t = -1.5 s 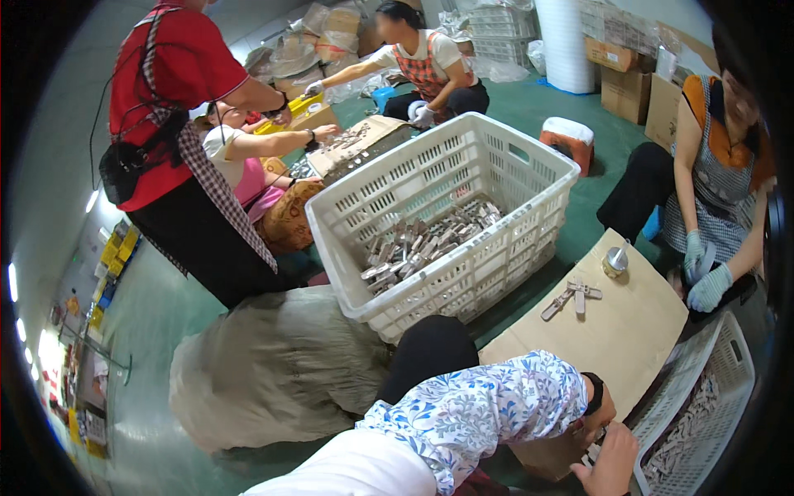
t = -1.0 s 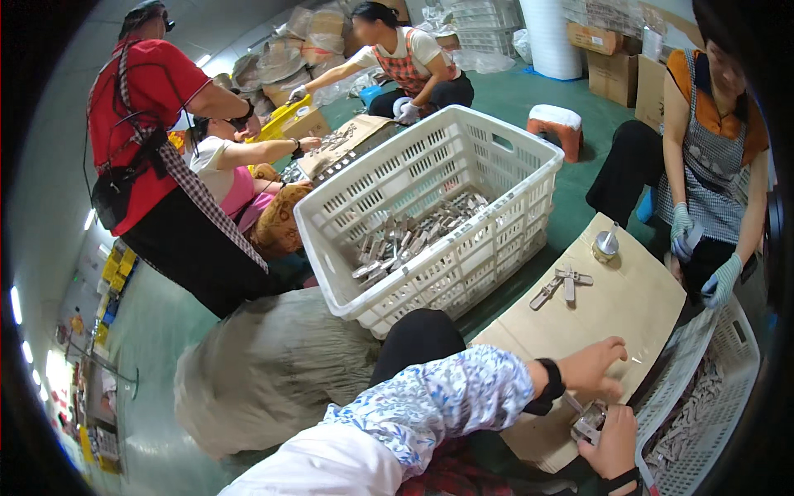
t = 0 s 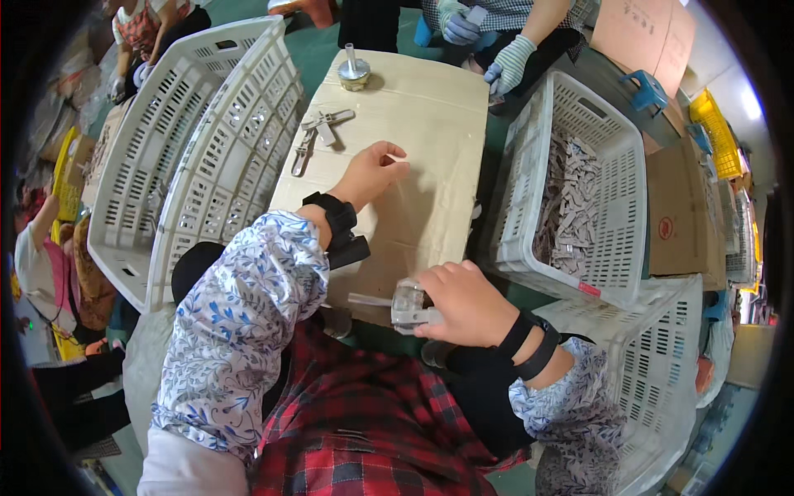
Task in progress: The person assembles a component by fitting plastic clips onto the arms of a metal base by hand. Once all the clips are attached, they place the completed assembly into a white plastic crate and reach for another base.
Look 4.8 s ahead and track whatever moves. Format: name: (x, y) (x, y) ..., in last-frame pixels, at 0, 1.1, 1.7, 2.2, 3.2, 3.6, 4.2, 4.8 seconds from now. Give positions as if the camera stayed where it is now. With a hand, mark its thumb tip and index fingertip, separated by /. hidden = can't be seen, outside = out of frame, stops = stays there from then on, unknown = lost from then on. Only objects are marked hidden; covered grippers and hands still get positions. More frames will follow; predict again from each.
metal base with stem and grey clips: (409, 306) (468, 286) (485, 305) (487, 318) (502, 279) (509, 272) (469, 361) (441, 272)
strip of clear tape: (403, 192) hidden hidden hidden (396, 287) hidden hidden hidden
left hand: (406, 167)/(403, 155) (414, 313)/(432, 260) (412, 318)/(449, 242) (427, 373)/(457, 299) (356, 303)/(352, 281) (330, 360)/(319, 329) (410, 381)/(472, 301) (413, 302)/(415, 227)
right hand: (419, 328)/(423, 285) (516, 275)/(473, 264) (520, 307)/(429, 301) (518, 251)/(477, 257) (508, 324)/(495, 252) (516, 320)/(511, 243) (533, 335)/(406, 361) (420, 316)/(461, 226)

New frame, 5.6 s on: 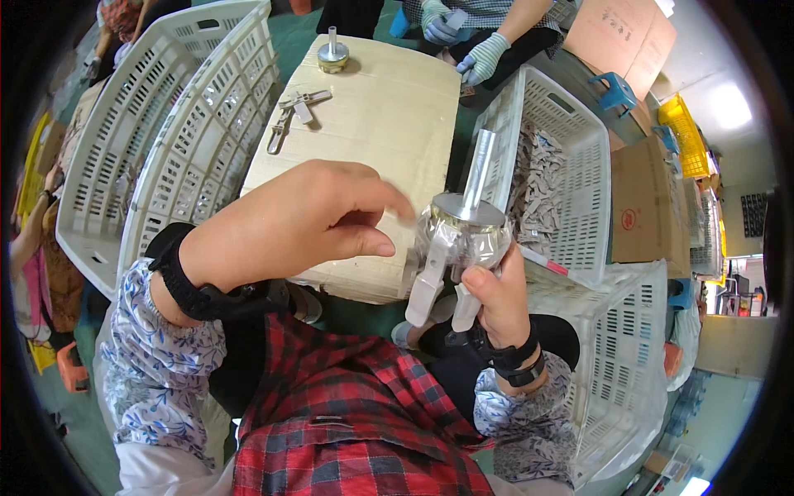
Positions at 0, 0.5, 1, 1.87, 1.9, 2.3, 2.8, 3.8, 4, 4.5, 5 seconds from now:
metal base with stem and grey clips: (463, 236) (467, 285) (478, 296) (469, 252) (472, 254) (466, 260) (436, 262) (412, 229) (405, 224) (400, 206) (426, 254)
left hand: (381, 256)/(396, 219) (426, 343)/(452, 228) (419, 331)/(459, 252) (428, 300)/(431, 186) (423, 295)/(424, 183) (418, 257)/(408, 245) (376, 236)/(438, 205) (418, 284)/(393, 201) (409, 269)/(392, 210) (412, 267)/(390, 182) (333, 400)/(353, 162)
right hand: (459, 275)/(467, 206) (516, 318)/(429, 256) (541, 304)/(408, 279) (432, 299)/(496, 208) (443, 300)/(508, 206) (441, 308)/(498, 211) (482, 227)/(420, 227) (451, 236)/(448, 184) (451, 225)/(441, 184) (451, 214)/(465, 168) (399, 309)/(449, 194)

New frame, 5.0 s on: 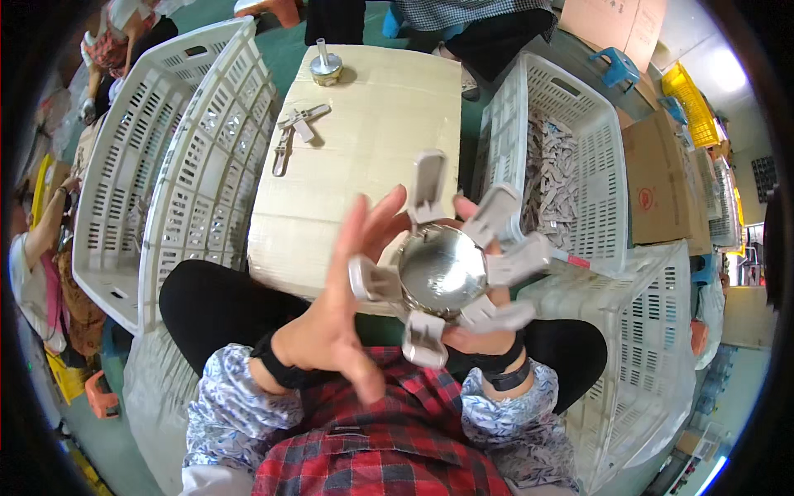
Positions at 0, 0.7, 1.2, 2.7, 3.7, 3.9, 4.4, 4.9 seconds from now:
metal base with stem and grey clips: (440, 269) (414, 309) (434, 263) (440, 295) (424, 310) (405, 305) (444, 339) (488, 335)
left hand: (355, 424)/(353, 186) (279, 281)/(398, 193) (422, 291)/(411, 231) (441, 341)/(406, 254) (384, 331)/(387, 310) (384, 395)/(307, 229) (437, 441)/(386, 265) (445, 456)/(501, 307)
right hand: (416, 328)/(459, 203) (401, 387)/(448, 242) (461, 302)/(452, 247) (485, 329)/(470, 261) (394, 371)/(444, 257) (411, 344)/(439, 267) (433, 315)/(400, 298) (427, 300)/(447, 294)

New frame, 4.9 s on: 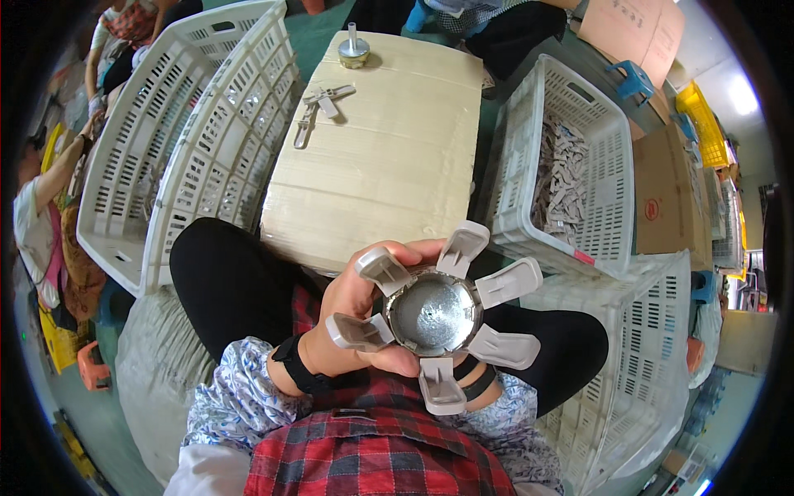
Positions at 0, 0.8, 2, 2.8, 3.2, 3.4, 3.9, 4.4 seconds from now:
metal base with stem and grey clips: (433, 314) (81, 221) hidden hidden hidden hidden hidden hidden
strip of clear tape: hidden hidden hidden hidden hidden (380, 57) (366, 232) (367, 240)
left hand: (393, 410)/(402, 256) (100, 241)/(71, 218) (81, 283)/(65, 282) (290, 274)/(304, 254) (283, 261)/(293, 245) (288, 262)/(298, 248) (334, 310)/(351, 288) (351, 306)/(362, 272)
right hand: (372, 299)/(390, 289) (335, 312)/(321, 297) (336, 301)/(329, 291) (376, 59)/(369, 73) (369, 43)/(369, 58) (376, 66)/(376, 76) (369, 269)/(372, 280) (366, 270)/(363, 276)

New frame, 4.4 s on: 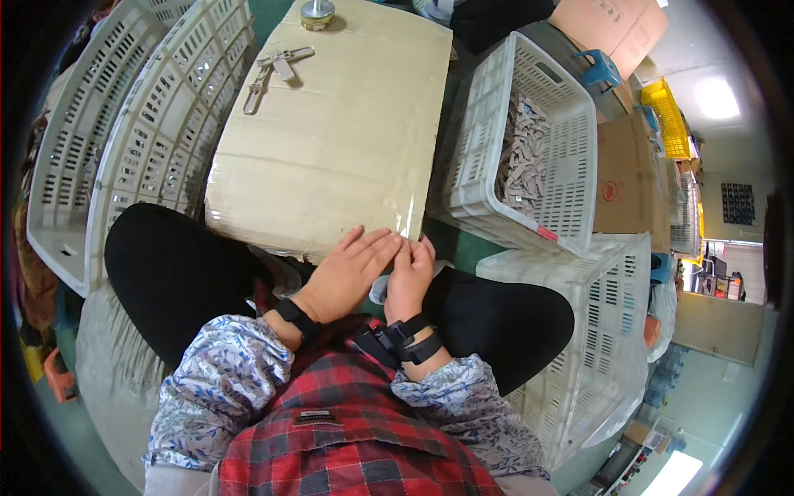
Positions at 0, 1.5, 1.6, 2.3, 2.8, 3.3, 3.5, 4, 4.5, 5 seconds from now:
strip of clear tape: (411, 208) hidden hidden (412, 182) stops
cluster of three grey plastic clips: (274, 72) (307, 122) (312, 120) (314, 128) (314, 128) (314, 128) (314, 128) (314, 128) (314, 128) hidden
handful of grey plastic clips: hidden hidden hidden hidden hidden (543, 107) (384, 69) (320, 87) (299, 92) hidden
grey plastic clip: hidden hidden hidden hidden hidden hidden hidden (357, 70) (348, 171) (322, 211)
left hand: (377, 274)/(402, 241) (370, 281)/(390, 260) (369, 279)/(389, 258) (357, 289)/(382, 268) (375, 285)/(397, 263) (382, 279)/(405, 252) (384, 277)/(410, 249) (387, 276)/(408, 248) (383, 272)/(404, 245) (382, 270)/(403, 242)
right hand: (401, 239)/(394, 245) (296, 138)/(287, 116) (297, 139)/(287, 114) (482, 228)/(496, 207) (490, 221)/(489, 212) (537, 132)/(541, 110) (395, 89)/(395, 63) (370, 88)/(362, 67) (373, 173)/(373, 170) (336, 208)/(311, 196)

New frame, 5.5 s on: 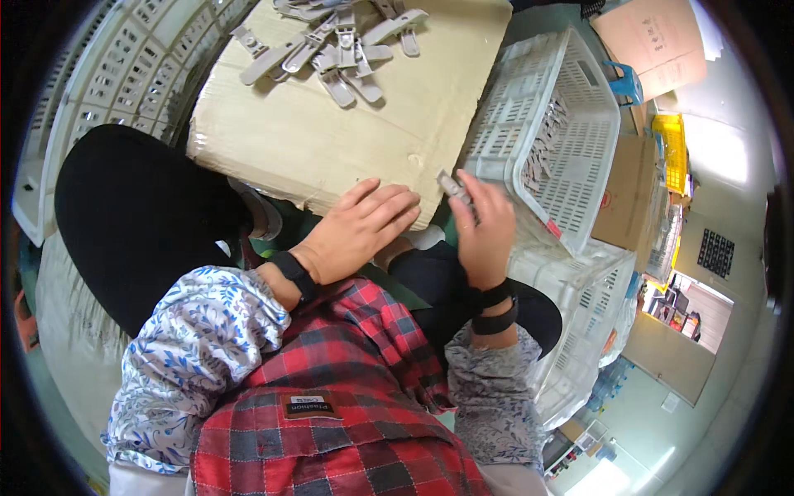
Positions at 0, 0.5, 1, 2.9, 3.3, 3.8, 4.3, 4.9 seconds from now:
grey plastic clip: (455, 192) (427, 191) stops
grey plastic clip: hidden hidden hidden (464, 162) (438, 165) stops
right hand: (456, 198)/(463, 180) (431, 201)/(437, 187) (429, 204)/(435, 190) (462, 168)/(466, 142) (446, 179)/(451, 166) (445, 175)/(448, 162) (445, 173)/(448, 162) (415, 92)/(401, 73)

